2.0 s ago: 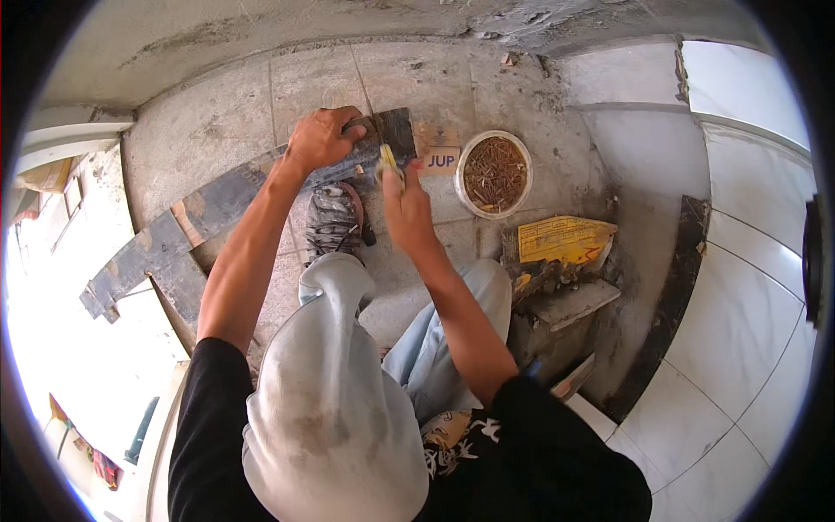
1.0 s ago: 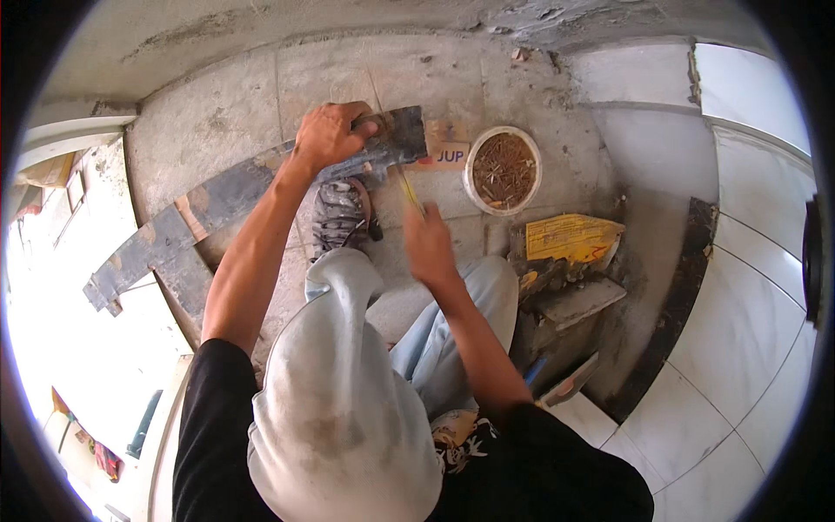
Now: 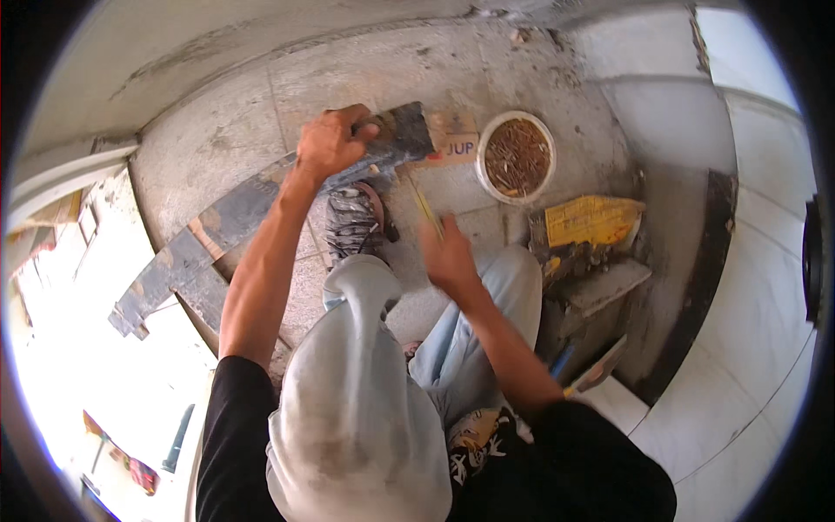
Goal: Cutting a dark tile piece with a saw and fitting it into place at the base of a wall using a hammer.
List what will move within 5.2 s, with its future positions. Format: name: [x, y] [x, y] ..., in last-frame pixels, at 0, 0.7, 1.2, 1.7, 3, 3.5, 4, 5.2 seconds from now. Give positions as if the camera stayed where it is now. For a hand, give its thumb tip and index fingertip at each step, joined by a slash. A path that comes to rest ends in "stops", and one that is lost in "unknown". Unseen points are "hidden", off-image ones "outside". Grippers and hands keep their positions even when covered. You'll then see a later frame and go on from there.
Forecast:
yellow-handled hand saw: [417, 196] [386, 144] [388, 130] [389, 139] [433, 241] [433, 236] [432, 240] [386, 143]
right hand: [417, 222]/[433, 216] [396, 185]/[405, 181] [407, 188]/[421, 180] [409, 183]/[418, 179] [435, 274]/[448, 270] [434, 269]/[446, 266] [435, 273]/[448, 271] [400, 180]/[411, 184]

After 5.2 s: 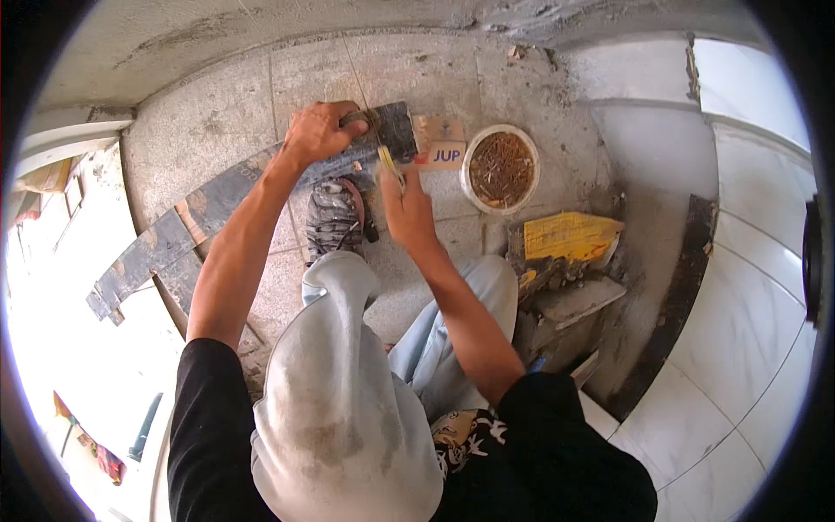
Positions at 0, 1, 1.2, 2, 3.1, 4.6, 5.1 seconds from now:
long dark board with cross piece: [227, 194] [222, 199] [219, 196] [223, 194] [263, 172] [251, 104] outside
yellow-handled hand saw: [380, 141] [397, 200] [412, 235] [420, 176] [595, 195] stops
small dark offcut: [397, 130] [387, 124] [388, 124] [402, 76] [402, 76] hidden hidden
left hand: [362, 126]/[355, 115] [356, 125]/[344, 117] [357, 119]/[346, 111] [356, 118]/[349, 114] [259, 179]/[250, 150] [235, 100]/[231, 70] outside
right hand: [389, 179]/[399, 184] [405, 233]/[413, 234] [420, 271]/[431, 270] [425, 224]/[425, 223] [395, 89]/[434, 74] [434, 321]/[437, 307] [471, 349]/[476, 346]

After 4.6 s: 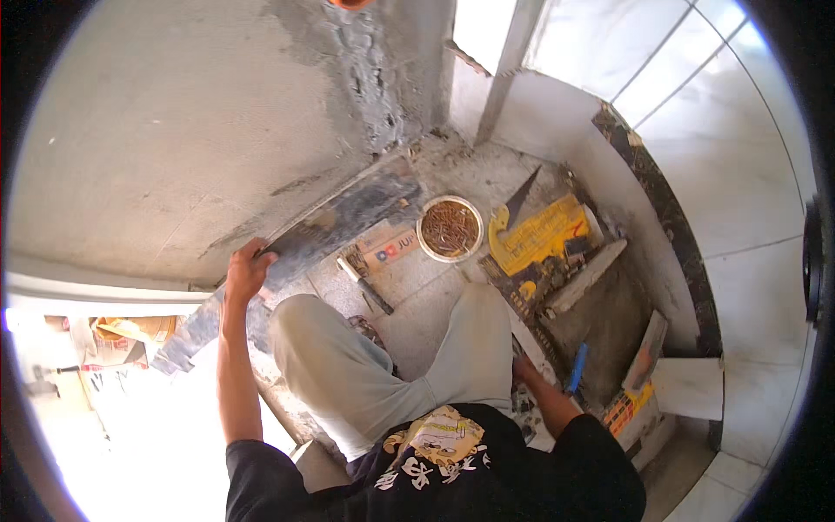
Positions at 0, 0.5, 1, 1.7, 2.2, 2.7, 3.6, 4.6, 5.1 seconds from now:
long dark board with cross piece: [280, 258] [290, 179] [289, 168] [282, 149] [294, 166] [305, 142] [279, 160] [287, 150] [288, 153]
left hand: [273, 258]/[266, 247] [288, 167]/[280, 156] [275, 163]/[265, 159] [272, 136]/[273, 107] [339, 122]/[348, 100] [303, 149]/[306, 119] [258, 178]/[254, 159] [260, 172]/[254, 153] [274, 164]/[268, 147]
right hand: [503, 372]/[503, 361] [539, 378]/[544, 374] [464, 189]/[464, 187] [435, 184]/[432, 184] [382, 86]/[388, 117] [381, 81]/[390, 95] [448, 67]/[463, 46] [456, 62]/[461, 60] [475, 43]/[475, 48]

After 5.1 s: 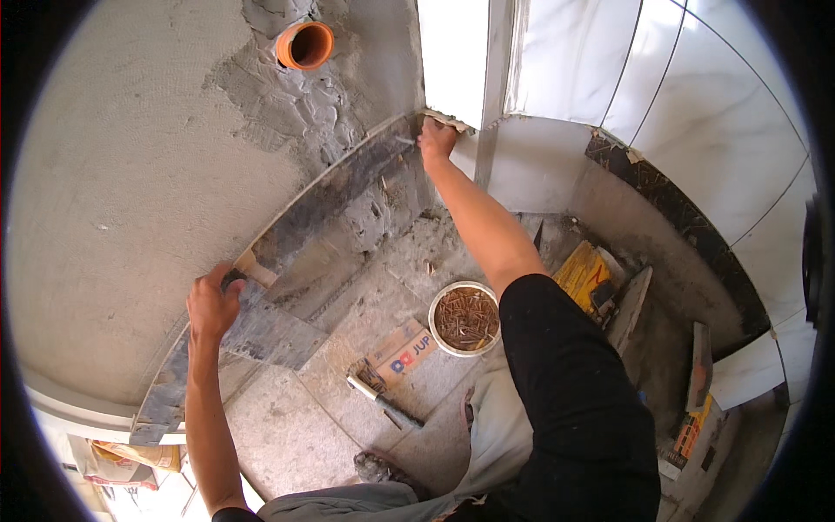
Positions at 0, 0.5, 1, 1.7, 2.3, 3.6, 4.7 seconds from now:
long dark board with cross piece: [261, 264] [266, 254] [274, 250] [277, 245] [278, 245] [272, 249] [287, 263]
left hand: [246, 277]/[238, 257] [243, 272]/[238, 250] [250, 268]/[244, 246] [258, 261]/[251, 238] [260, 251]/[256, 232] [221, 286]/[213, 273] [246, 289]/[231, 280]
right hand: [441, 109]/[442, 114] [422, 115]/[424, 118] [431, 113]/[434, 115] [429, 122]/[431, 124] [438, 130]/[438, 121] [436, 131]/[437, 117] [439, 128]/[438, 129]

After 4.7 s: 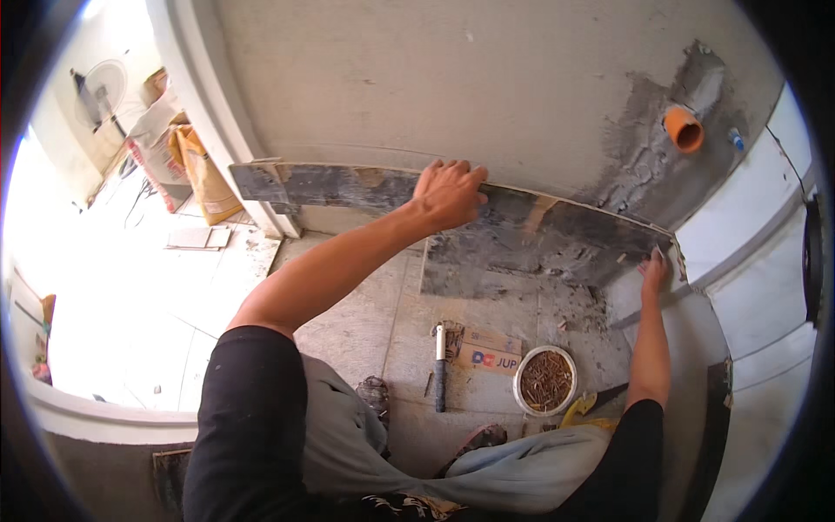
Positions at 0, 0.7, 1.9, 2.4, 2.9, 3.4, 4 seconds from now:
long dark board with cross piece: [496, 211] [501, 203] [427, 262] [441, 272] [428, 288] [438, 303] [430, 304]
white tool with black grip: [441, 368] [441, 368] [436, 355] [483, 364] stops
left hand: [478, 197]/[476, 179] [463, 189]/[460, 171] [381, 237]/[382, 234] [403, 246]/[404, 244] [396, 267]/[403, 255] [398, 320]/[407, 274] [399, 323]/[415, 288]
right hand: [656, 248]/[653, 247] [639, 241]/[638, 244] [431, 385]/[450, 368] [498, 488]/[498, 497] outside [550, 489]/[553, 478] [529, 338]/[520, 331]

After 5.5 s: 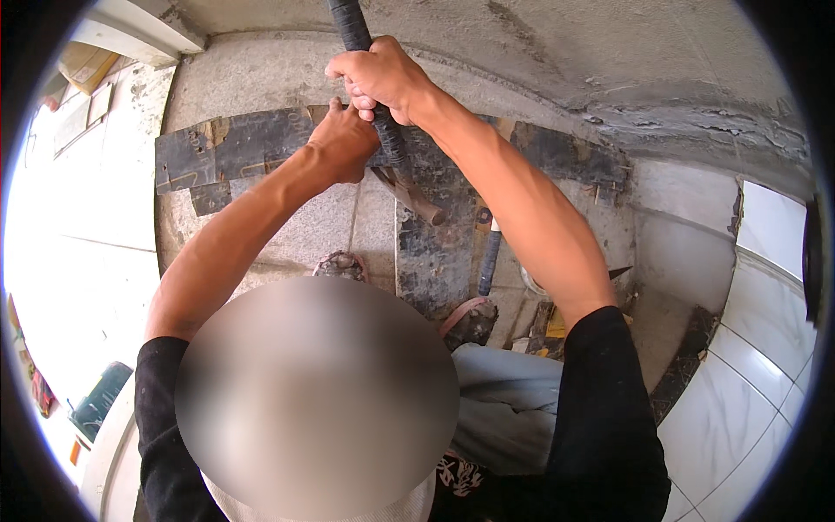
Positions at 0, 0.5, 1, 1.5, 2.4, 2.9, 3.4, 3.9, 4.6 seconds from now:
long dark board with cross piece: [404, 141] [426, 136] [405, 138] [398, 145] [381, 145] [397, 153] [448, 143] [390, 141] [427, 135]
claw hammer with black wrapped handle: [385, 130] [337, 114] [438, 140] [428, 147] [449, 147] [428, 144] [425, 128] [436, 144] [454, 187]
left hand: [344, 161]/[351, 146] [396, 157]/[406, 123] [357, 168]/[402, 115] [350, 169]/[391, 118] [358, 170]/[391, 131] [353, 173]/[361, 147] [409, 124]/[399, 117] [407, 116]/[399, 103] [422, 100]/[407, 89]
right hand: [329, 73]/[354, 80] [326, 137]/[341, 140] [400, 73]/[421, 87] [387, 99]/[410, 113] [395, 97]/[410, 121] [336, 47]/[366, 100] [377, 132]/[393, 161] [403, 19]/[413, 68] [413, 127]/[418, 161]

